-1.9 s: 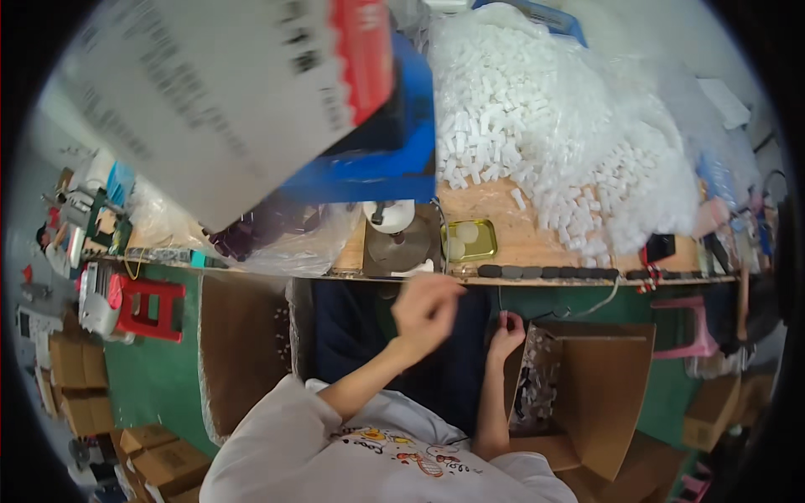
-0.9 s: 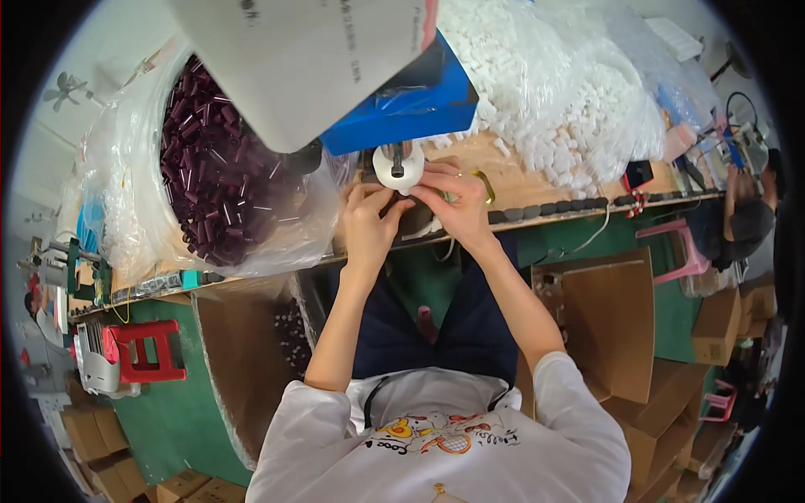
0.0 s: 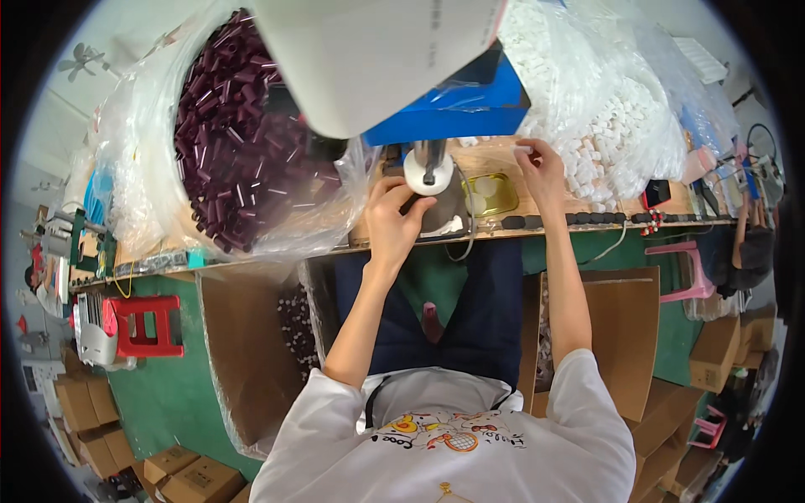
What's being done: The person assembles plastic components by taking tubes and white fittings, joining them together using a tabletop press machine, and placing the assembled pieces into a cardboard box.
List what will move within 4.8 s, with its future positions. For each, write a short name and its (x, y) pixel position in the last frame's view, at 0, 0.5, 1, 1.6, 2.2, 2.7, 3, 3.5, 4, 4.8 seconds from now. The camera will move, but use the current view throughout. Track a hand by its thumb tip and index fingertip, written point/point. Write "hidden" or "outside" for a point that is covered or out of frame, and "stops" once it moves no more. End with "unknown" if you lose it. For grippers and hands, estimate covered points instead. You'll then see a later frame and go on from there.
white plastic fitting: (525, 150) (431, 193) (424, 196) (424, 197) hidden hidden hidden hidden hidden hidden
purple tube: hidden hidden (284, 192) (412, 194) (424, 196) (422, 202) (420, 203) (371, 272) hidden hidden
white plastic fitting: hidden hidden hidden (555, 177) (457, 179) (431, 212) (416, 231) (392, 261) hidden hidden
left hand: (429, 200)/(419, 181) (264, 258)/(249, 245) (302, 201)/(286, 185) (424, 207)/(419, 185) (432, 203)/(424, 185) (431, 213)/(411, 176) (436, 201)/(426, 185) (383, 281)/(375, 268) (316, 211)/(314, 189) (402, 213)/(387, 183)
right hand: (515, 152)/(515, 146) (432, 198)/(433, 186) (440, 195)/(435, 182) (555, 179)/(554, 170) (453, 184)/(452, 170) (487, 140)/(489, 134) (491, 126)/(506, 128) (449, 183)/(447, 170) (469, 179)/(471, 165) (500, 186)/(500, 179)

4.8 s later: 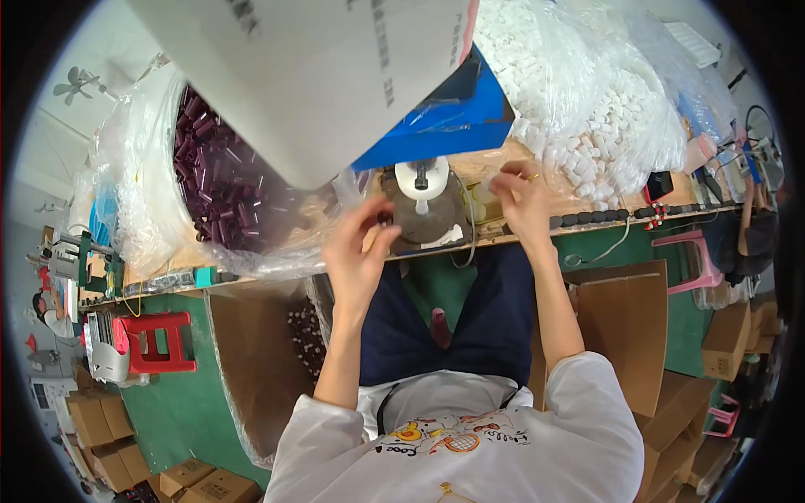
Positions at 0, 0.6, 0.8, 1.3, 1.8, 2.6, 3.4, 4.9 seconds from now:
purple tube: (385, 219) (422, 206) (422, 205) (421, 208) (419, 210) hidden hidden hidden
white plastic fitting: (492, 186) (476, 191) (450, 187) hidden hidden (305, 293) hidden hidden
left hand: (398, 226)/(381, 197) (432, 215)/(418, 196) (429, 213)/(417, 197) (426, 213)/(415, 197) (431, 227)/(412, 194) (300, 298)/(285, 279) (371, 235)/(361, 210) (427, 213)/(417, 199)
right hand: (496, 190)/(496, 184) (481, 199)/(483, 189) (455, 193)/(457, 180) (430, 205)/(428, 193) (480, 136)/(484, 131) (436, 200)/(436, 184) (505, 181)/(512, 170) (431, 201)/(426, 187)

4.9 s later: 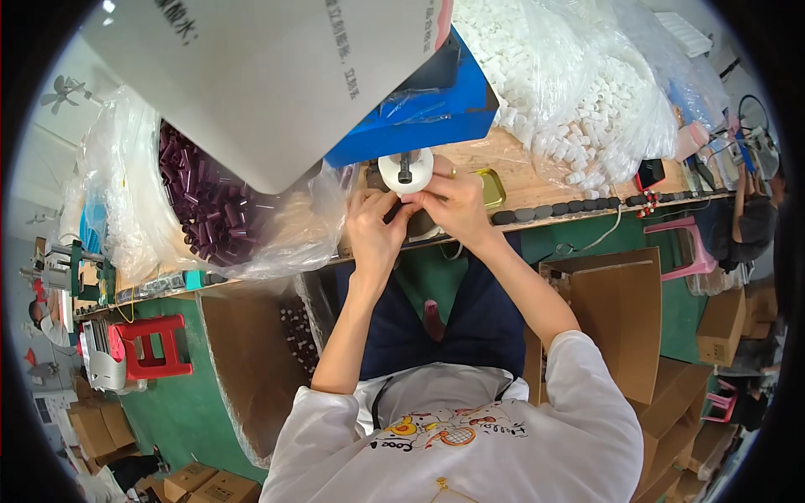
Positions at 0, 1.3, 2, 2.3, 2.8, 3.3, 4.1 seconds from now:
purple tube: hidden hidden (292, 233) (367, 220) (408, 198) (406, 200) (391, 211)
white plastic fitting: hidden hidden hidden hidden (569, 153) (452, 178) hidden
left hand: (413, 207)/(402, 192) (307, 309)/(293, 292) (302, 236)/(287, 216) (373, 227)/(349, 194) (412, 207)/(404, 189) (405, 207)/(398, 195) (416, 206)/(405, 191)
right hand: (416, 194)/(410, 180) (437, 177)/(436, 165) (497, 158)/(500, 142) (569, 165)/(571, 158) (563, 161)/(563, 153) (454, 184)/(457, 173) (496, 152)/(486, 139)

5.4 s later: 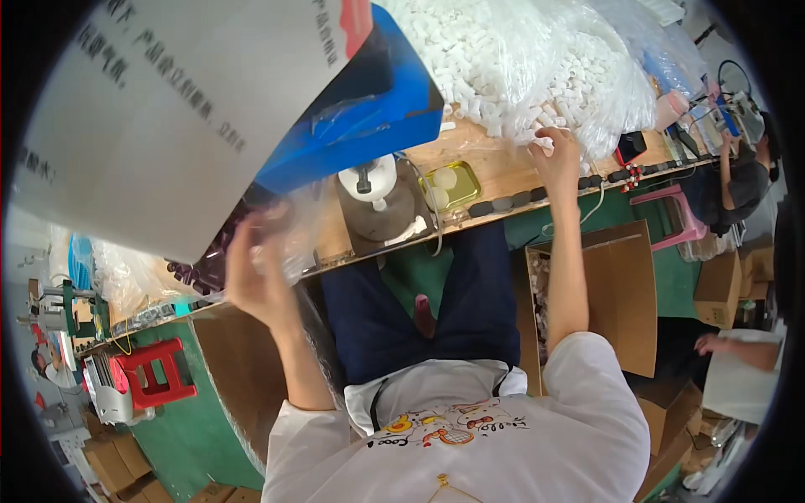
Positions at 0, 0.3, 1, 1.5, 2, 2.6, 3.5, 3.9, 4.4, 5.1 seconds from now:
purple tube: hidden hidden (383, 201) (383, 203) (367, 210) hidden hidden hidden hidden hidden
white plastic fitting: (543, 142) (527, 139) hidden hidden (383, 201) hidden hidden hidden hidden hidden
white plastic fitting: hidden hidden hidden hidden (426, 141) (378, 199) (380, 202) hidden hidden hidden
purple tube: hidden hidden hidden hidden hidden hidden (364, 213) (371, 205) stops
white plastic fitting: hidden hidden hidden hidden hidden hidden (524, 137) (430, 166) hidden hidden
left hand: (282, 229)/(263, 211) (387, 208)/(374, 187) (389, 208)/(379, 194) (385, 225)/(355, 188) (393, 195)/(382, 180) (270, 213)/(267, 208) (375, 220)/(362, 198) (377, 205)/(372, 185) (386, 213)/(380, 193) (391, 209)/(381, 194)
right hand: (535, 143)/(539, 134) (521, 146)/(522, 137) (394, 186)/(390, 175) (441, 131)/(438, 121) (420, 148)/(425, 138) (378, 207)/(379, 194) (515, 132)/(515, 128) (440, 170)/(437, 164) (389, 202)/(379, 193) (446, 131)/(440, 124)

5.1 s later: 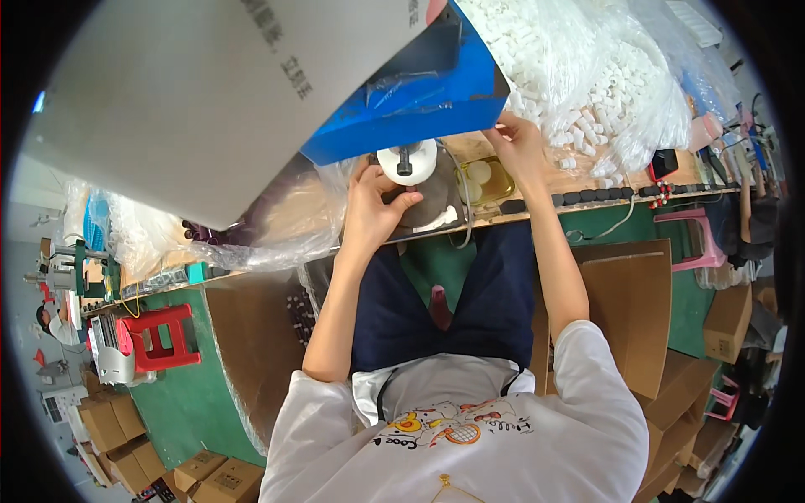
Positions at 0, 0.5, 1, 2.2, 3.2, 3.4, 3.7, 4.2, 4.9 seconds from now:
clear plastic bag of purple tubes: (245, 233) (245, 233) (245, 233) (245, 233) (206, 162) (210, 163) (206, 161) (206, 161) (218, 208)
white plastic fitting: hidden hidden hidden (479, 158) (411, 192) stops
left hand: (420, 200)/(411, 183) (412, 208)/(401, 179) (418, 199)/(408, 182) (267, 155)/(244, 146) (356, 201)/(357, 177) (369, 230)/(366, 208) (343, 246)/(343, 230) (324, 212)/(321, 199) (324, 209)/(315, 187)
right hand: (482, 125)/(476, 118) (486, 132)/(480, 126) (467, 121)/(461, 112) (489, 161)/(482, 148) (422, 202)/(420, 188) (384, 223)/(375, 211) (338, 215)/(333, 211) (363, 246)/(362, 229) (418, 203)/(420, 177)

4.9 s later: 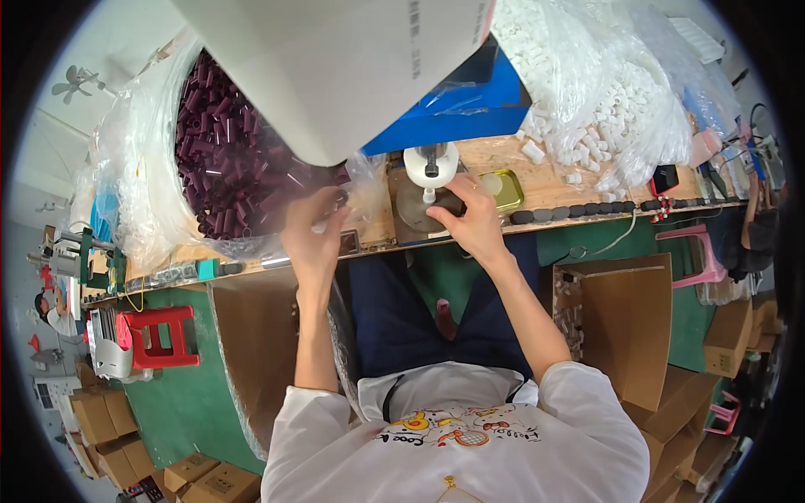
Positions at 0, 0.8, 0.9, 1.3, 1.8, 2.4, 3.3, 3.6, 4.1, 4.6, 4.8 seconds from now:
purple tube: (338, 201) (413, 195) (425, 195) (421, 195) (418, 194) (417, 199) (423, 200) (423, 199) (408, 204) hidden hidden
white plastic fitting: hidden (583, 174) (580, 174) (535, 179) (454, 172) hidden hidden hidden hidden hidden hidden
white plastic fitting: hidden hidden hidden hidden hidden hidden (529, 155) (533, 155) (494, 160) (426, 191) (424, 192)
left hand: (340, 210)/(333, 188) (414, 190)/(415, 171) (422, 196)/(428, 180) (430, 203)/(423, 184) (433, 202)/(428, 188) (431, 203)/(419, 189) (436, 207)/(426, 189) (439, 211)/(425, 185) (434, 197)/(423, 179) (297, 240)/(274, 229) (321, 212)/(307, 203)
right hand: (431, 208)/(435, 182) (575, 171)/(584, 174) (570, 174)/(578, 175) (535, 177)/(537, 175) (459, 171)/(459, 163) (510, 154)/(510, 143) (533, 160)/(531, 150) (537, 159)/(535, 148) (491, 165)/(490, 154) (424, 197)/(426, 186) (425, 200)/(427, 187)

